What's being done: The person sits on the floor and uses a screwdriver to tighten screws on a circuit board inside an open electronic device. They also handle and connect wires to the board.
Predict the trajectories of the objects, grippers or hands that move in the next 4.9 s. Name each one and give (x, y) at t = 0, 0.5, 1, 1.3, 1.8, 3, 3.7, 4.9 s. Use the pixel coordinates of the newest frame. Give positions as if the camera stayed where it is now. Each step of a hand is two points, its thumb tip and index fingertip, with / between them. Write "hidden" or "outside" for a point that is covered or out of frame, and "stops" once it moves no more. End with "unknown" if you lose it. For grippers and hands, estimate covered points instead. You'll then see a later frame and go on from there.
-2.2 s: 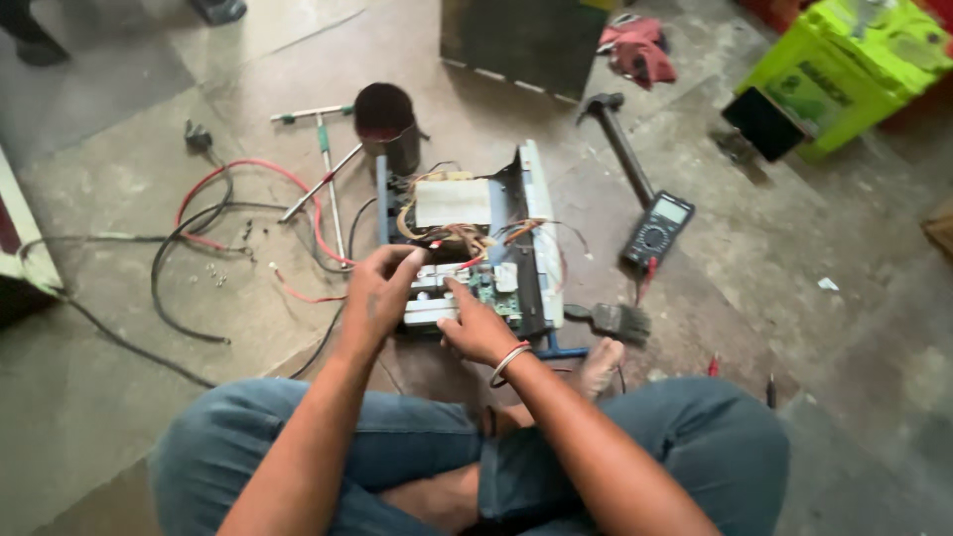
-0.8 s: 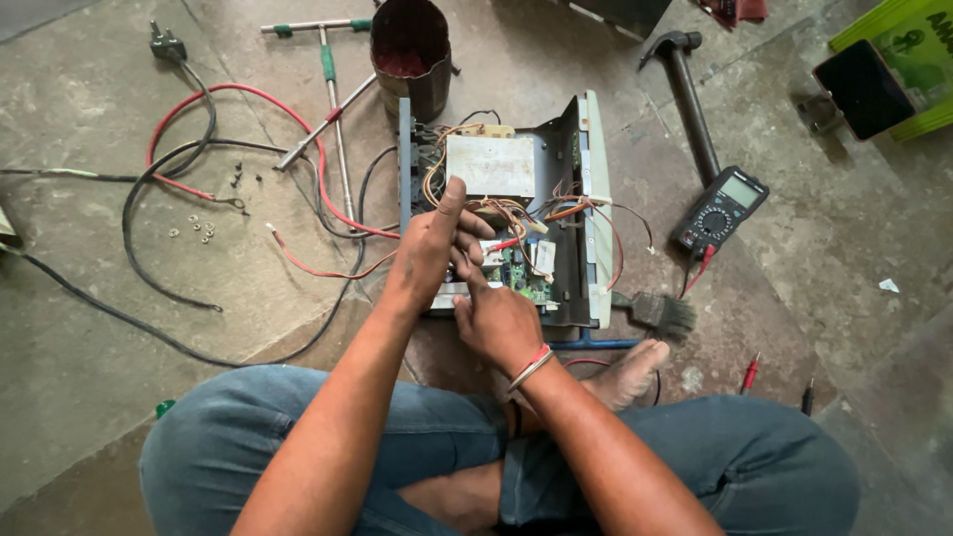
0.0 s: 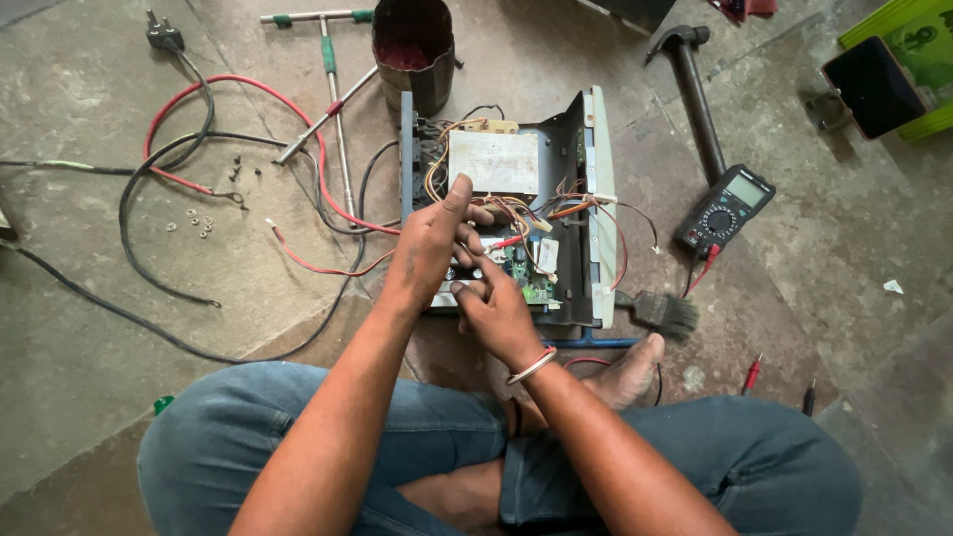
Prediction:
black multimeter probe: (809, 399) (809, 399) (809, 399) (809, 399) (809, 399) hidden (821, 427) (492, 263)
left hand: (457, 183)/(486, 224) (464, 188)/(487, 224) (468, 189)/(488, 225) (478, 199)/(491, 232) (469, 212)/(455, 220) (660, 384)/(666, 361) (620, 403)/(608, 356) (470, 287)/(454, 244)
right hand: (453, 288)/(455, 259) (452, 291)/(457, 258) (454, 289)/(456, 257) (453, 288)/(453, 257) (459, 288)/(466, 250) (751, 304)/(736, 292) (820, 434)/(829, 441) (503, 276)/(510, 268)

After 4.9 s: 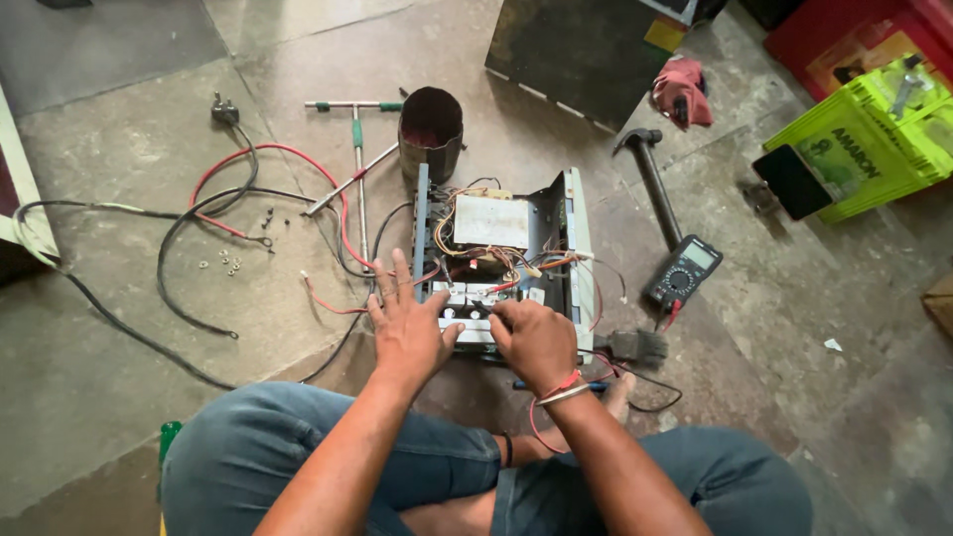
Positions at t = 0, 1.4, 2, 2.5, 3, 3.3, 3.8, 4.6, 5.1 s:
black multimeter probe: (479, 308) (469, 327) (470, 339) (467, 335) (466, 328) (469, 328) stops
left hand: (459, 331)/(446, 293) (448, 312)/(451, 283) (451, 312)/(458, 291) (446, 309)/(459, 291) (451, 309)/(462, 293) stops
right hand: (489, 318)/(495, 312) (470, 334)/(468, 333) (460, 342)/(460, 342) (457, 343)/(452, 344) (456, 339)/(452, 337) (459, 340)/(458, 338) (465, 342)/(462, 346) (458, 337)/(458, 339) (457, 338)/(460, 340)

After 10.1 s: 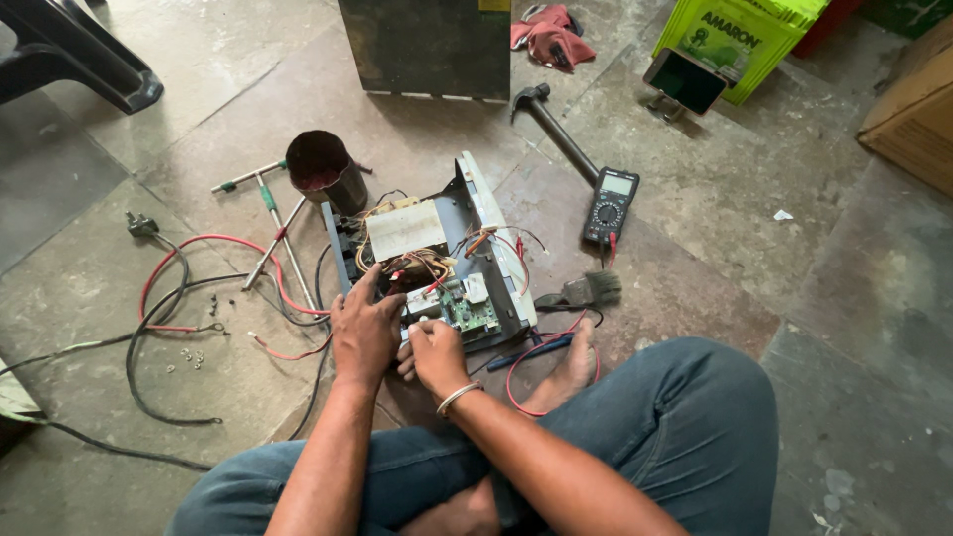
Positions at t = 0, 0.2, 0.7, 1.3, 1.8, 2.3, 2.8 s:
black multimeter probe: (412, 320) (409, 323) (410, 323) (412, 327) (422, 411) stops
left hand: (397, 308)/(402, 296) (398, 308)/(402, 296) (396, 308)/(400, 297) (393, 309)/(389, 297) (389, 295)/(387, 284) (386, 305)/(389, 293) (394, 298)/(399, 292)
right hand: (410, 329)/(408, 333) (408, 336)/(415, 331) (414, 338)/(416, 333) (417, 344)/(420, 339) (452, 382)/(455, 368) (429, 355)/(432, 345) (416, 374)/(417, 364)

